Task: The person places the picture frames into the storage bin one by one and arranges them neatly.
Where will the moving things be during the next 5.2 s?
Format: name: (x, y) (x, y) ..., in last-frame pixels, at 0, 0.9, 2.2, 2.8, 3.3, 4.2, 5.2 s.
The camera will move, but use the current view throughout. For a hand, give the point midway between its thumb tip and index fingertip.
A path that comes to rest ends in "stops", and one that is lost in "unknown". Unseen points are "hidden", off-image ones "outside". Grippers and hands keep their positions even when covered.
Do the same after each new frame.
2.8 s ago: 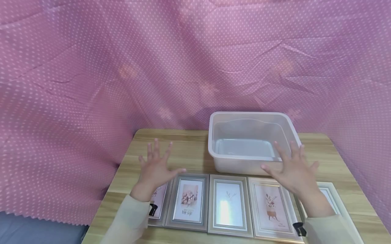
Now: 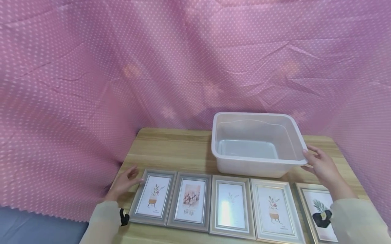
gray picture frame with potted plant print: (154, 197) (154, 197) (151, 193) (147, 185) (150, 166) (164, 123) (198, 101)
left hand: (137, 172) (143, 173) (141, 167) (138, 154) (137, 139) (142, 119) (172, 103)

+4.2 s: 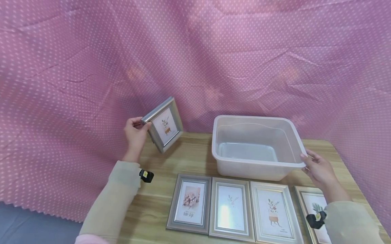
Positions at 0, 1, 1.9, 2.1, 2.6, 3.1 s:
gray picture frame with potted plant print: (165, 125) (199, 104) (228, 113) (230, 116) (227, 126) (224, 132)
left hand: (144, 121) (174, 106) (203, 111) (206, 114) (208, 125) (209, 132)

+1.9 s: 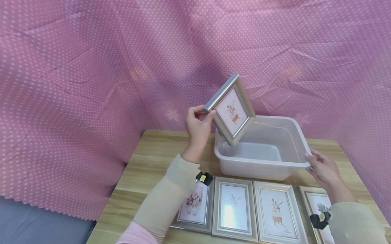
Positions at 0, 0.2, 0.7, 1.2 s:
gray picture frame with potted plant print: (232, 110) (233, 113) (231, 124) (228, 130)
left hand: (207, 110) (209, 113) (211, 123) (212, 130)

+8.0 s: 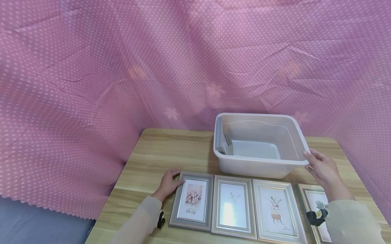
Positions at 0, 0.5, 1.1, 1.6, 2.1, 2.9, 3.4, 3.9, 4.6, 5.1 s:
gray picture frame with pink bouquet print: (193, 200) (190, 200) (189, 193) (186, 185) (185, 168) (186, 126) (186, 97) (207, 82) (238, 100) (238, 122)
left hand: (180, 175) (179, 174) (179, 163) (177, 155) (172, 142) (165, 120) (164, 107) (182, 99) (217, 114) (223, 130)

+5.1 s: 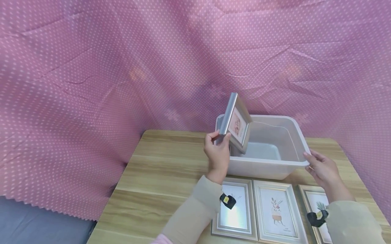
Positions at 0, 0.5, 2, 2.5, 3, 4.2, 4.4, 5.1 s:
gray picture frame with pink bouquet print: (237, 125) (235, 132) (231, 135) (228, 136) stops
left hand: (222, 132) (225, 140) (227, 147) (225, 148) (225, 149) (218, 151) (216, 156) (215, 176)

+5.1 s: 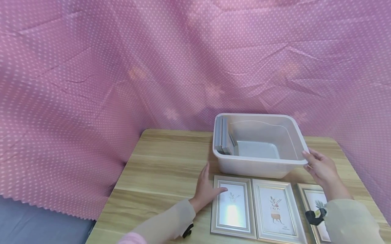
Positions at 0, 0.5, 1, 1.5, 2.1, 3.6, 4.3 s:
champagne picture frame with potted plant print: (232, 205) (232, 205) (232, 205) (235, 203) (231, 204) (221, 184) (239, 158)
left hand: (215, 174) (214, 179) (216, 180) (216, 178) (214, 177) (209, 158) (215, 133)

